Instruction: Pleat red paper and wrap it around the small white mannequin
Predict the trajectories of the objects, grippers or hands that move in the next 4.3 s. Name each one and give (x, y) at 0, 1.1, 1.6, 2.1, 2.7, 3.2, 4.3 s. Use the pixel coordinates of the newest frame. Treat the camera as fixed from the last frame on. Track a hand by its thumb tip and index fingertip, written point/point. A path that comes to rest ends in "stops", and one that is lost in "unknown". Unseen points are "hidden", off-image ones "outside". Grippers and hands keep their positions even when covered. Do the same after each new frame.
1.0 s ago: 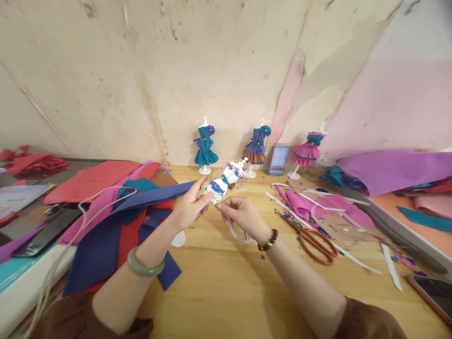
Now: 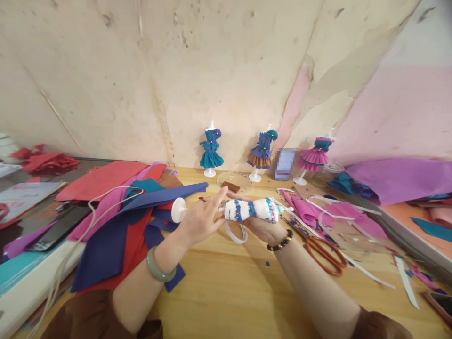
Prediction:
small white mannequin with blue paper remnants: (239, 210) (227, 191) (227, 190) (228, 193) (225, 195) (229, 199) (234, 202)
roll of white double-sided tape: (236, 230) (246, 233) (250, 234) (245, 238) (234, 233) (242, 241) (234, 231)
left hand: (225, 214)/(226, 189) (221, 195)/(214, 190) (221, 198)/(217, 187) (219, 198)/(215, 186) (216, 200)/(214, 178) (218, 200)/(212, 175) (224, 211)/(224, 188)
right hand: (232, 214)/(225, 196) (224, 208)/(225, 209) (224, 209)/(226, 211) (223, 217)/(221, 202) (227, 210)/(227, 208) (234, 215)/(230, 196) (240, 189)/(241, 200)

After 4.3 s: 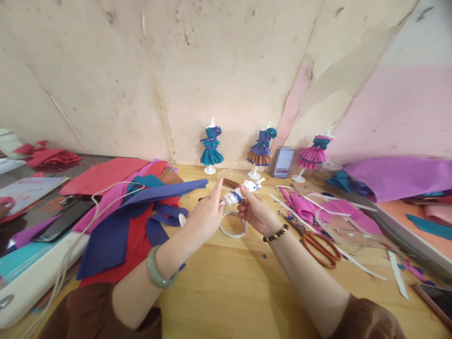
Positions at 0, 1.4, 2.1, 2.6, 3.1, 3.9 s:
small white mannequin with blue paper remnants: (233, 197) (233, 181) (248, 216) (247, 214) stops
roll of white double-sided tape: (232, 224) hidden (195, 227) stops
left hand: (223, 206)/(223, 183) (232, 194)/(232, 208) (247, 231)/(238, 242) (245, 234)/(240, 245) stops
right hand: (239, 184)/(240, 195) (220, 216)/(217, 211) (261, 226)/(259, 228) (247, 223)/(248, 227) (245, 219)/(249, 227) (247, 219)/(248, 226)

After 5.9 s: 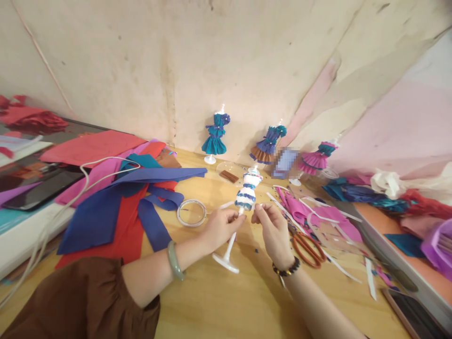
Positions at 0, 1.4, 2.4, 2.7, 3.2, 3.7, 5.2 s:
small white mannequin with blue paper remnants: (246, 198) (237, 172) (257, 172) (260, 188) (241, 171) (241, 171) (251, 179)
roll of white double-sided tape: (191, 214) (191, 214) (233, 236) (246, 236) (252, 230) (253, 237) (255, 239)
left hand: (246, 216)/(235, 229) (233, 178)/(230, 195) (246, 190)/(240, 211) (253, 216)/(245, 214) (232, 186)/(229, 190) (232, 184)/(227, 186) (245, 198)/(228, 203)
right hand: (256, 205)/(256, 213) (247, 213)/(247, 223) (248, 206)/(244, 215) (254, 201)/(252, 211) (254, 196)/(255, 207) stops

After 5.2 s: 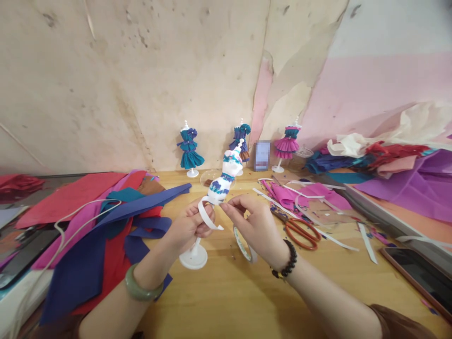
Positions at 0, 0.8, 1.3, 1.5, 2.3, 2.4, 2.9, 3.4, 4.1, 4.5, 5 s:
small white mannequin with blue paper remnants: (220, 187) (223, 192) (223, 196) (223, 196) (228, 195) (228, 196) (226, 196) (217, 196) (211, 192) stops
roll of white double-sided tape: (244, 244) (246, 243) (249, 247) (248, 246) (239, 255) (238, 259) (236, 262) (231, 265) (229, 261) (229, 260) (224, 255)
left hand: (216, 209)/(205, 217) (220, 208)/(209, 216) (217, 211)/(213, 214) (221, 213)/(217, 208) (227, 225)/(230, 230) (228, 225)/(232, 230) (213, 209)/(210, 196) (211, 207)/(208, 198) (206, 202)/(203, 199) (209, 208)/(205, 198) (212, 211)/(190, 188)
right hand: (225, 204)/(229, 216) (223, 204)/(232, 216) (219, 208)/(223, 214) (219, 207)/(223, 213) (223, 203)/(236, 215) (223, 204)/(235, 216) (221, 205)/(233, 217) (217, 209)/(223, 210) (211, 225)/(214, 229) stops

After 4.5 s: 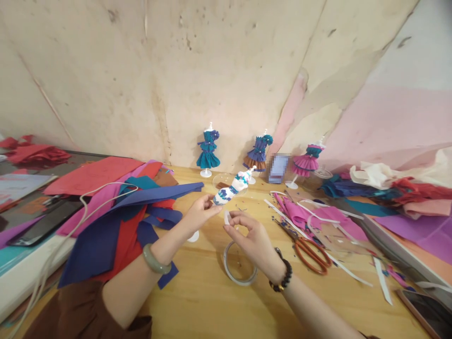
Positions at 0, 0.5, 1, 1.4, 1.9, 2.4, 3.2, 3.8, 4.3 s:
roll of white double-sided tape: (240, 264) (235, 257) (234, 257) (232, 258) (232, 254) (230, 254) (228, 254) stops
small dark thread snips: (279, 254) (279, 254) (279, 254) (279, 254) (279, 254) (279, 254) (267, 234) (231, 212) (221, 209)
left hand: (224, 209)/(220, 199) (226, 213)/(206, 186) (226, 212)/(207, 184) (225, 210)/(207, 182) (225, 210)/(208, 182) (224, 212)/(211, 185) (226, 217)/(217, 192) (227, 219)/(215, 194) (230, 221)/(221, 193)
right hand: (226, 226)/(229, 232) (223, 228)/(226, 233) (224, 223)/(226, 232) (224, 222)/(226, 234) (226, 229)/(227, 237) (285, 270)/(281, 255) (277, 237)/(272, 246) (241, 206)/(251, 218) (231, 205)/(249, 215)

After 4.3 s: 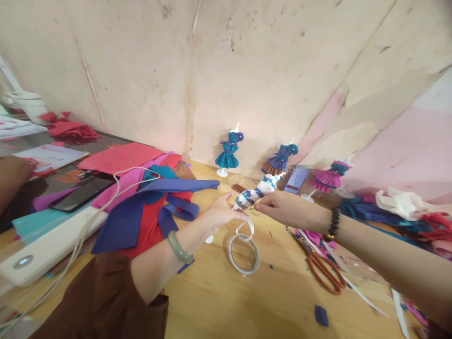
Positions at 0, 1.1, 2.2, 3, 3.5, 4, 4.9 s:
small white mannequin with blue paper remnants: (246, 199) (242, 191) (240, 191) (230, 191) (230, 190) (227, 190) (230, 196)
roll of white double-sided tape: (244, 254) (243, 255) (243, 254) (262, 251) (264, 222) (261, 216) (263, 216)
small dark thread snips: (252, 207) (277, 231) hidden (289, 254) stops
left hand: (252, 220)/(242, 193) (244, 214)/(236, 189) (238, 213)/(231, 189) (227, 202)/(219, 187) (228, 200)/(221, 189) (228, 201)/(223, 194) (231, 205)/(218, 192)
right hand: (255, 205)/(273, 218) (277, 230)/(278, 238) (238, 223)/(241, 229) (269, 213)/(270, 219) (274, 196)/(273, 199) (259, 197)/(260, 194) (258, 196)/(259, 194)

